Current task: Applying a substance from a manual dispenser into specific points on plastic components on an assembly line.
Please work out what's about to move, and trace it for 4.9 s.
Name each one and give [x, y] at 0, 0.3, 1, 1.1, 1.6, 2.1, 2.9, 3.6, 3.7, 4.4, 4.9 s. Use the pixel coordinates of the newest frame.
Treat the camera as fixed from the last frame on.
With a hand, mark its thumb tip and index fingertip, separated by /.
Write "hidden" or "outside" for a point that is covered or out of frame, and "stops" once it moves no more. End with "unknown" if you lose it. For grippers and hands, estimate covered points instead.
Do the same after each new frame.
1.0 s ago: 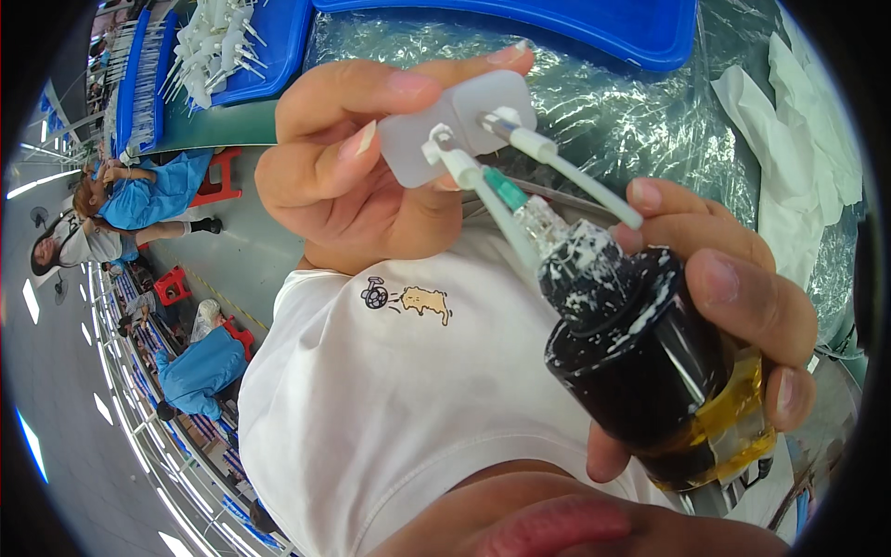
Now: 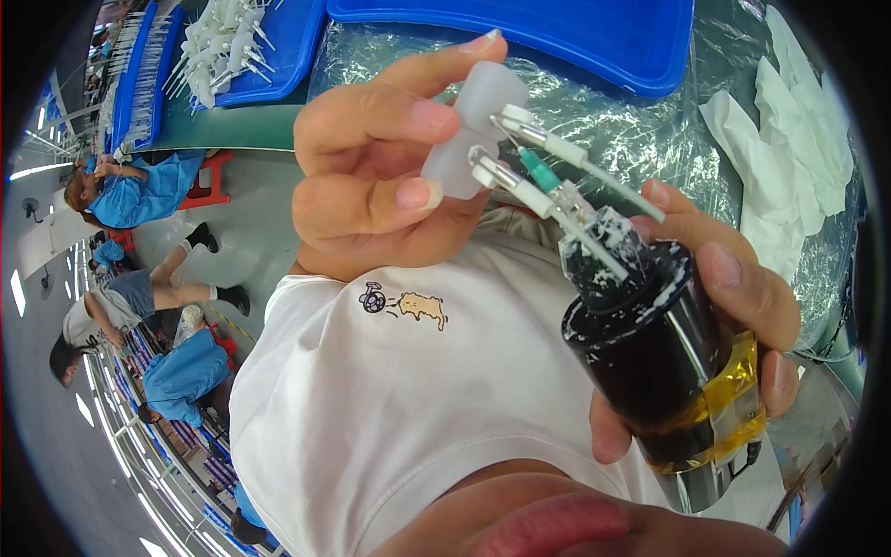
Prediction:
black glue dispenser with green needle and yellow tape: hidden hidden hidden hidden hidden [659, 355] [662, 362] [679, 379] [694, 393] [716, 395] [717, 395]
pair of white plastic components with thin stems: [473, 132] [465, 127] [461, 130] [460, 131] [441, 128] [449, 133] [452, 133] [442, 72] [426, 55] outside outside
left hand: [415, 194]/[437, 185] [409, 191]/[412, 168] [407, 205]/[406, 173] [408, 186]/[402, 169] [447, 170]/[349, 137] [452, 175]/[337, 102] [410, 162]/[390, 64] [426, 126]/[336, 66] [428, 103]/[328, 51] outside outside

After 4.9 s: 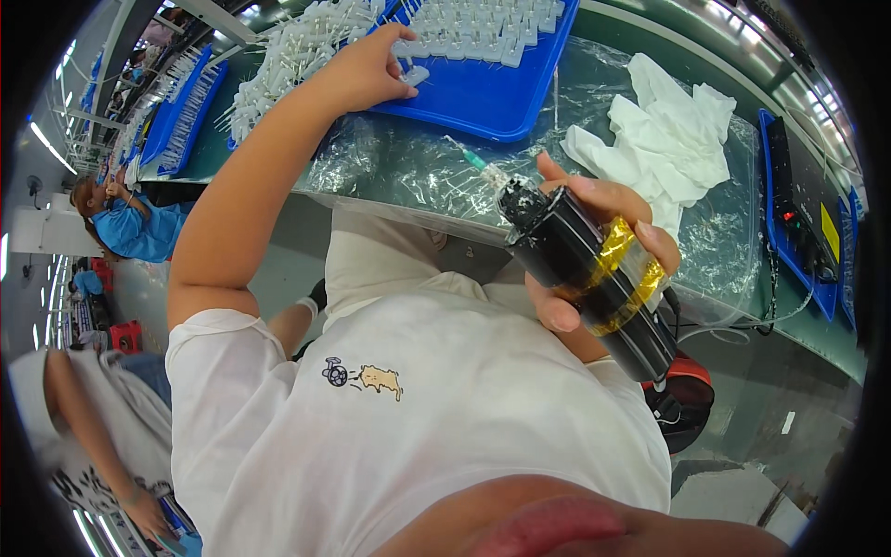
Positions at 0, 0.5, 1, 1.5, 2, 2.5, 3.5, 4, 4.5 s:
pair of white plastic components with thin stems: [414, 75] [397, 69] [391, 60] stops
small light blue paper card: [307, 124] [307, 124] [307, 124] [307, 124] [307, 124] [303, 123] [357, 144] [309, 171] [296, 156]
left hand: [412, 94]/[421, 44] [402, 67]/[379, 5] [393, 60]/[375, 4] [389, 65]/outside [360, 50]/outside [272, 114]/[274, 91] [334, 181]/[344, 165] [301, 200]/[300, 192] [295, 175]/[292, 167]
right hand: [553, 328]/[640, 221] [553, 322]/[645, 218] [542, 317]/[651, 224] [546, 325]/[650, 231] [566, 325]/[656, 217] [544, 307]/[661, 222] [534, 306]/[647, 226] [570, 300]/[623, 195] [570, 334]/[637, 229]

